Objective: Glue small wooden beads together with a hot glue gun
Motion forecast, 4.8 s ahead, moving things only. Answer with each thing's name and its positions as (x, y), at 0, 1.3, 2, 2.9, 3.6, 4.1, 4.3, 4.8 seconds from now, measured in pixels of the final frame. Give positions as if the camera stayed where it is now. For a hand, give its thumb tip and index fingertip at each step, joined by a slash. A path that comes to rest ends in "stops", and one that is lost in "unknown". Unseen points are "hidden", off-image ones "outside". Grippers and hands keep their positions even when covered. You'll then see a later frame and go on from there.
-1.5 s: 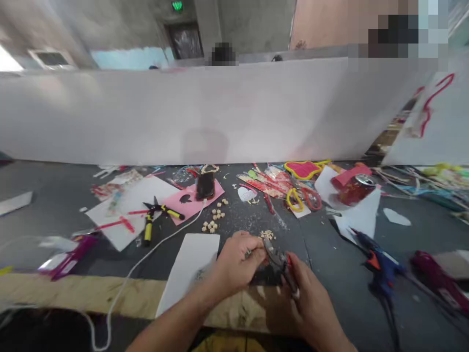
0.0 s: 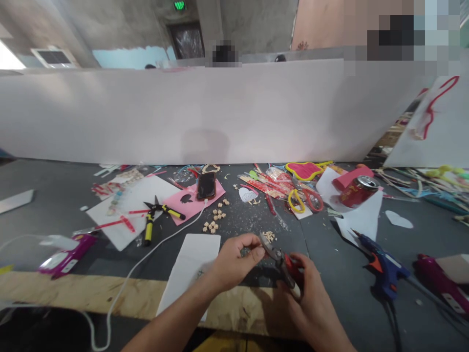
left hand: (264, 248)/(270, 255) (261, 246)/(262, 260) (262, 250)/(258, 268) (261, 252)/(258, 269) (262, 251)/(261, 269) (262, 252)/(260, 268) (264, 251)/(265, 259) (259, 247)/(259, 264)
right hand: (287, 280)/(292, 256) (286, 288)/(278, 265) (287, 291)/(276, 269) (287, 282)/(283, 258) (283, 281)/(285, 252) (290, 285)/(281, 257) (286, 277)/(281, 254) (283, 277)/(282, 252)

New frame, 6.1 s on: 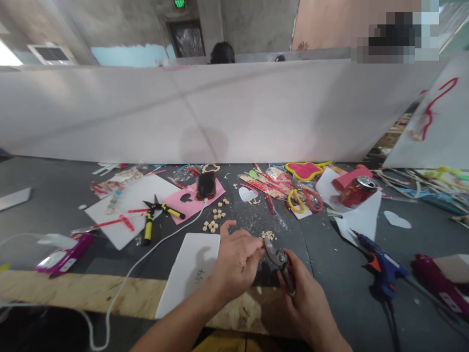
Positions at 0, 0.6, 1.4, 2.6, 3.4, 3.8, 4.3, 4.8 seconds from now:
red-handled pruning shears: (281, 261) (282, 269) (285, 253) (280, 246) (291, 238) (282, 244) (272, 240) (269, 240)
thin wooden stick: (262, 246) (259, 259) (262, 233) (255, 223) (251, 218) (250, 217) (250, 218) (252, 221)
left hand: (261, 246)/(262, 260) (269, 262)/(269, 277) (266, 234)/(270, 237) (253, 221)/(258, 230) (250, 215)/(256, 226) (251, 215)/(254, 221) (249, 216)/(253, 226) (251, 221)/(251, 232)
right hand: (288, 280)/(282, 252) (296, 292)/(283, 256) (286, 267)/(285, 245) (279, 261)/(277, 253) (288, 256)/(285, 247) (280, 259)/(277, 250) (275, 256)/(269, 252) (268, 257)/(264, 251)

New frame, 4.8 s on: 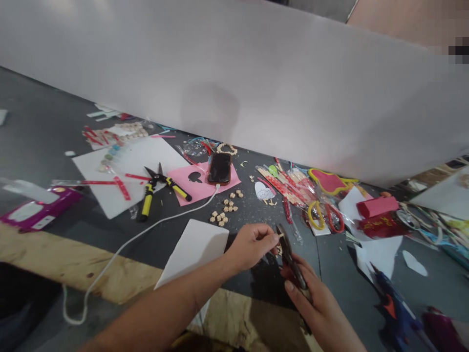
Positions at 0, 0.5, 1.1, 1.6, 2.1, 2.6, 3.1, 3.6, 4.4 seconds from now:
thin wooden stick: (279, 236) (277, 242) (277, 241) (279, 241) (276, 246) stops
left hand: (280, 236)/(276, 249) (282, 237)/(278, 249) (281, 237)/(278, 253) (283, 243)/(279, 247) (285, 243)/(283, 252) (285, 246)/(282, 256) (287, 250)/(282, 259) stops
right hand: (288, 281)/(279, 268) (288, 282)/(278, 268) (287, 282)/(278, 266) (286, 279)/(283, 267) (290, 277)/(300, 248) (300, 278)/(314, 249) (292, 273)/(303, 255) (296, 272)/(302, 254) (297, 277)/(298, 265)

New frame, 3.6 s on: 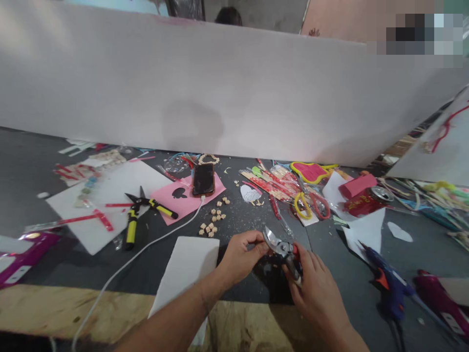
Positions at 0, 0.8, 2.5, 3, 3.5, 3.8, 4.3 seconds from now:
red-handled pruning shears: (284, 250) (283, 259) (301, 237) stops
thin wooden stick: (264, 243) (264, 245) (262, 230) (262, 228) (261, 227) (250, 217) (260, 229)
left hand: (270, 244)/(272, 253) (271, 243)/(271, 256) (260, 224)/(265, 235) unknown
right hand: (288, 265)/(291, 246) (290, 269)/(289, 257) (250, 161)/(251, 156) unknown

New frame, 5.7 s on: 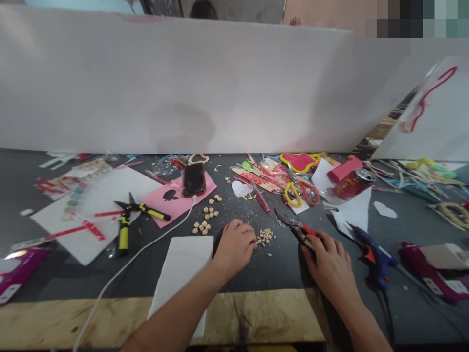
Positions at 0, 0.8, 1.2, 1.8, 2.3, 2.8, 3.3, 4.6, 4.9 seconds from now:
red-handled pruning shears: (296, 226) (296, 226) (296, 226) (296, 226) (296, 226) (301, 231) (284, 249) stops
thin wooden stick: hidden hidden hidden hidden hidden (261, 231) (253, 223) (256, 226) (255, 228)
left hand: (256, 242)/(258, 245) (257, 239)/(257, 244) (256, 242)/(257, 243) (258, 242)/(258, 242) (257, 238)/(258, 242) (263, 232)/(261, 235) (254, 223)/(254, 227) (259, 229)/(256, 228) (259, 228)/(257, 230)
right hand: (307, 245)/(308, 237) (307, 245)/(307, 237) (307, 245)/(308, 237) (306, 244)/(306, 236) (310, 243)/(307, 239) (302, 258)/(299, 258) (292, 270)/(279, 246) (287, 268)/(280, 248) (293, 267)/(281, 243)

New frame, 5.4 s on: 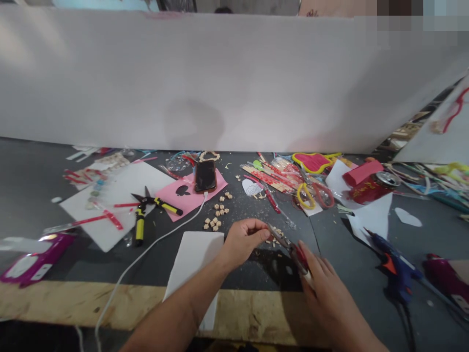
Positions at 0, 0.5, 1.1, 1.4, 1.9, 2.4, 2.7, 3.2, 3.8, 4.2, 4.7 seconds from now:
left hand: (273, 230)/(272, 233) (276, 234)/(273, 232) (272, 230)/(273, 235) (269, 232)/(271, 236) (272, 234)/(271, 242) (270, 234)/(271, 235) (269, 234)/(273, 243) (272, 237)/(274, 247) (268, 234)/(271, 235) (269, 236)/(272, 242) (271, 235)/(272, 234)
right hand: (308, 271)/(298, 240) (297, 268)/(293, 253) (298, 264)/(294, 250) (301, 266)/(294, 243) (302, 270)/(295, 248) (305, 271)/(295, 247) (310, 272)/(300, 240) (309, 275)/(295, 248) (306, 271)/(296, 243) (307, 272)/(297, 246) (305, 269)/(296, 245)

